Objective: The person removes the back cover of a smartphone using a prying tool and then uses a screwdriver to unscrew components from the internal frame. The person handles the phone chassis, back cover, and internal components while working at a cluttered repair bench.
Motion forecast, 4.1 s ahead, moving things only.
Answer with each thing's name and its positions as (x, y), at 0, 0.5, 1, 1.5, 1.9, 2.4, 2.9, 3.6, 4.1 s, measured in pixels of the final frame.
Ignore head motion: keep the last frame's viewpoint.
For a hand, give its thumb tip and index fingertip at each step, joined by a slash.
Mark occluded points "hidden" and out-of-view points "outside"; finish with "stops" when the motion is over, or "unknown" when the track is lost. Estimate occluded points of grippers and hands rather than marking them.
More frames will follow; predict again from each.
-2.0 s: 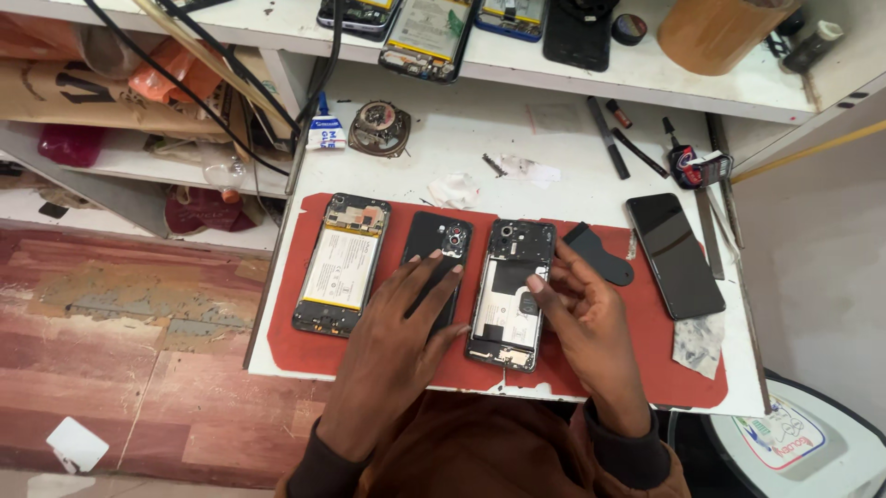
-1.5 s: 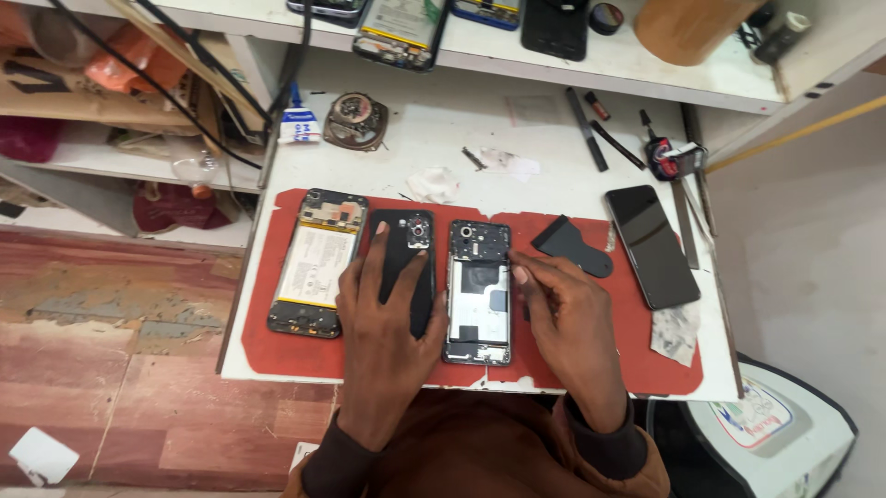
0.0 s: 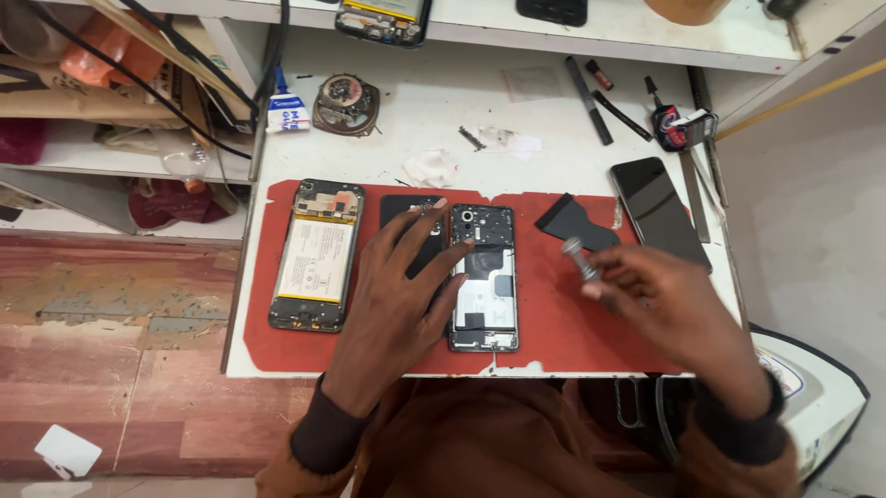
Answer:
silver precision screwdriver: (583, 263) (537, 192) (530, 202) (518, 213) (524, 215) (534, 209) stops
left hand: (458, 284)/(465, 249) (453, 281)/(463, 237) (398, 303)/(458, 229) (393, 303)/(441, 215) (461, 290)/(479, 243) (456, 248)/(455, 218) (447, 244)/(449, 227) (442, 246)/(431, 244) (452, 257)/(440, 264)
right hand: (585, 292)/(584, 260) (540, 205)/(548, 130) (536, 214)/(524, 163) (558, 210)/(512, 184) (568, 201)/(517, 181) (542, 216)/(534, 173) (551, 212)/(532, 173) (554, 209)/(534, 165) (537, 220)/(535, 171)

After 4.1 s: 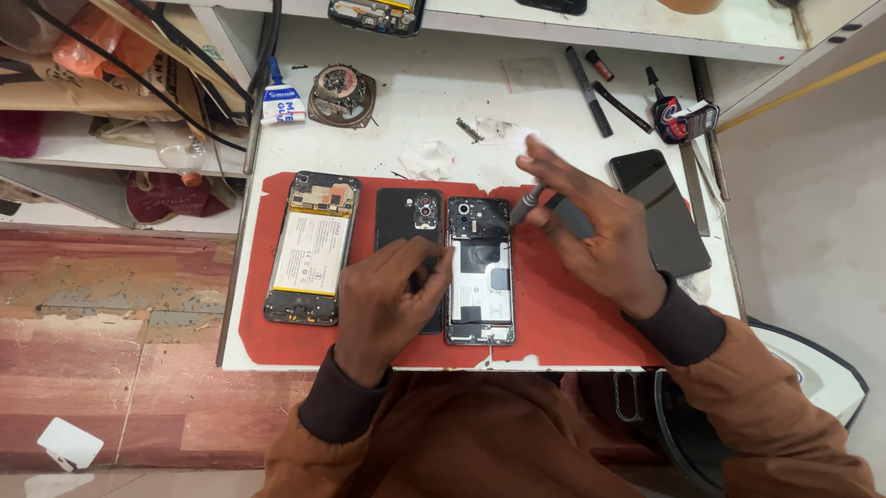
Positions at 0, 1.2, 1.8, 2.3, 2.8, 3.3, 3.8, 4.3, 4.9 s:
silver precision screwdriver: (527, 202) (500, 204) (501, 198) (496, 201) (497, 199) (502, 205) (495, 208) (505, 203) (510, 197)
left hand: (448, 254)/(436, 261) (418, 248)/(404, 280) (419, 253)/(402, 276) (415, 240)/(401, 273) (419, 244)/(402, 277) (421, 243)/(407, 275) (424, 244)/(407, 274) (420, 242)/(411, 268) (470, 264)/(452, 268)
right hand: (533, 216)/(531, 167) (492, 224)/(492, 174) (513, 201)/(489, 154) (484, 218)/(477, 174) (506, 209)/(486, 163) (551, 193)/(500, 156) (521, 205)/(492, 163) (510, 215)/(499, 167) (509, 214)/(509, 151)

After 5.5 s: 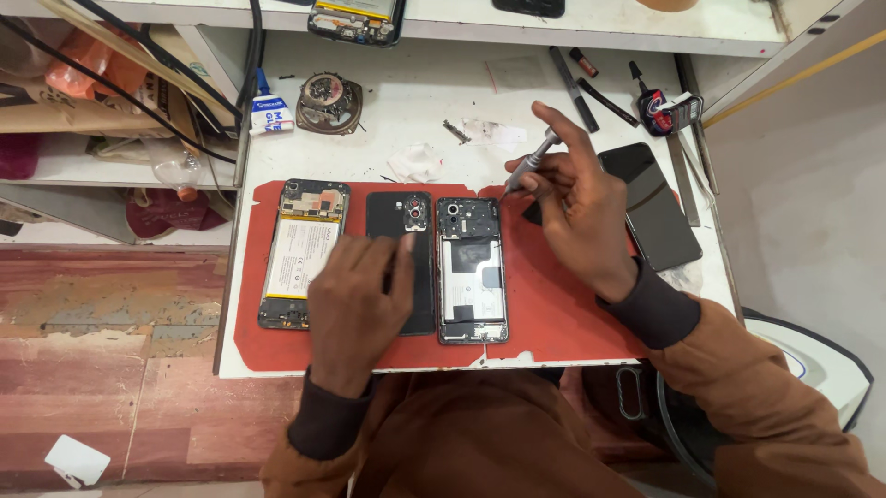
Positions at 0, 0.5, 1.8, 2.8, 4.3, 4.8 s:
silver precision screwdriver: (529, 163) (520, 169) (509, 184) (508, 193) (512, 190) (530, 165)
left hand: (407, 242)/(395, 257) (408, 260)/(392, 287) (402, 247)/(387, 278) (401, 249)/(386, 280) (416, 258)/(399, 284) (453, 253)/(430, 269)
right hand: (532, 173)/(540, 108) (519, 179)/(519, 121) (523, 193)/(499, 152) (534, 193)/(501, 163) (551, 190)/(504, 155) (540, 169)/(539, 112)

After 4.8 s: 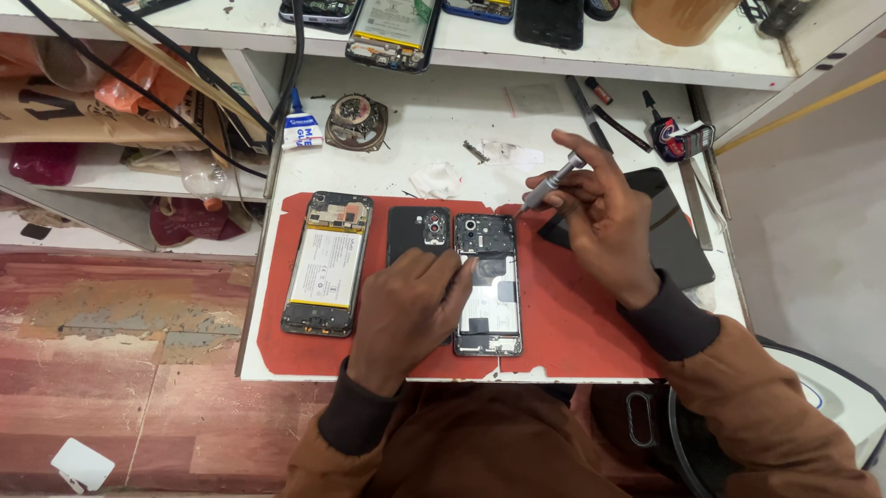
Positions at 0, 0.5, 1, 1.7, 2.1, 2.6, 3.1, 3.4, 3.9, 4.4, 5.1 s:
silver precision screwdriver: (548, 184) (546, 186) (553, 182) (543, 183) (536, 190) (528, 189) (535, 182) (536, 181) (535, 183) (525, 184) (537, 187)
left hand: (473, 266)/(451, 280) (505, 255)/(496, 236) (490, 244)/(480, 243) (427, 278)/(413, 271) (428, 272)/(414, 268) (491, 217)/(489, 207) (486, 208)/(491, 199) (519, 161)/(518, 169) (503, 141)/(510, 123) (481, 108)/(474, 110) (473, 125)/(518, 89)
right hand: (558, 188)/(559, 134) (551, 196)/(553, 133) (558, 186)/(574, 125) (548, 192)/(555, 131) (525, 200)/(535, 148) (532, 190)/(523, 150) (525, 194)/(524, 151) (527, 193)/(526, 150) (560, 182)/(531, 143) (546, 180)/(517, 143) (570, 185)/(544, 134)

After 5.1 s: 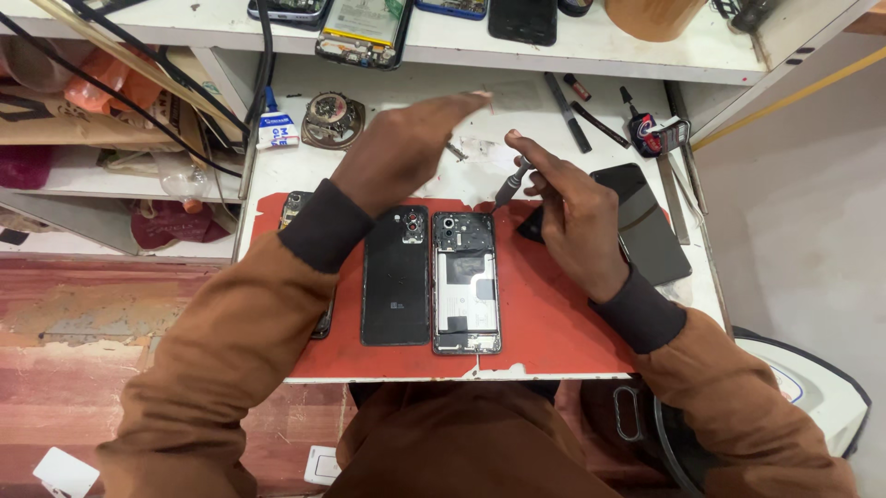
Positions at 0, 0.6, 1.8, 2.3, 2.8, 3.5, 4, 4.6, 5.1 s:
silver precision screwdriver: (511, 185) (505, 189) (516, 178) (508, 184) (496, 190) (482, 195) (475, 193) (477, 186) (485, 187)
left hand: (444, 124)/(485, 88) (723, 445)/(728, 434) (485, 240)/(467, 211) (408, 252)/(391, 262) (409, 268)/(397, 268) (407, 270)/(394, 268) (411, 268)/(399, 268) (477, 195)/(474, 193) (497, 209)/(482, 216)
right hand: (544, 182)/(515, 133) (541, 192)/(502, 139) (521, 185)/(531, 122) (509, 194)/(520, 133) (503, 199)/(503, 139) (506, 185)/(477, 146) (493, 196)/(462, 168) (480, 195)/(461, 153) (507, 205)/(477, 149)

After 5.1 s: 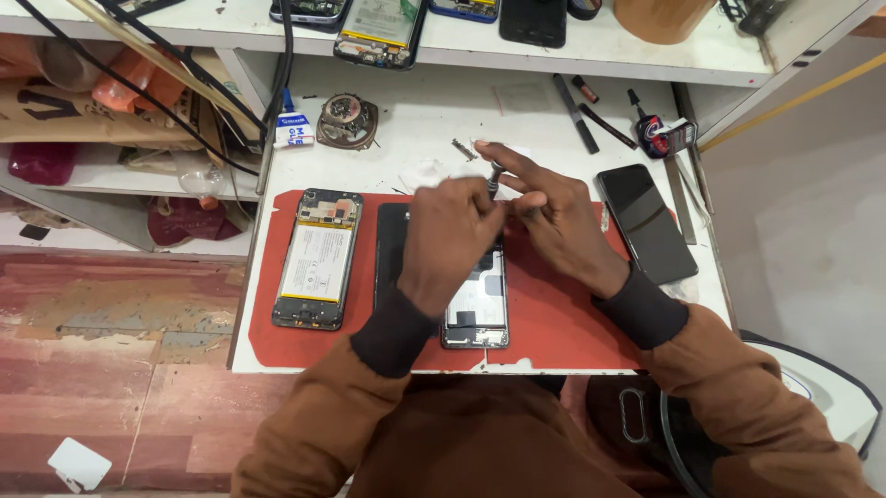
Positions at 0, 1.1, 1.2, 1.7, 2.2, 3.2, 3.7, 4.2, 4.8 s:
silver precision screwdriver: (494, 181) (495, 183) (497, 186) (496, 183) (495, 186) (500, 189) (494, 184) (490, 182) (469, 182)
left hand: (504, 204)/(490, 210) (413, 208)/(417, 199) (413, 207)/(414, 198) (420, 212)/(421, 203) (424, 216)/(427, 207) (461, 242)/(448, 222) (415, 259)/(400, 262) (414, 272)/(399, 275) (414, 264)/(400, 264)
right hand: (516, 198)/(487, 143) (533, 182)/(497, 134) (532, 175)/(499, 134) (512, 192)/(502, 138) (511, 194)/(500, 141) (501, 197)/(515, 134) (495, 190)/(504, 129) (491, 190)/(496, 130) (453, 199)/(454, 151)

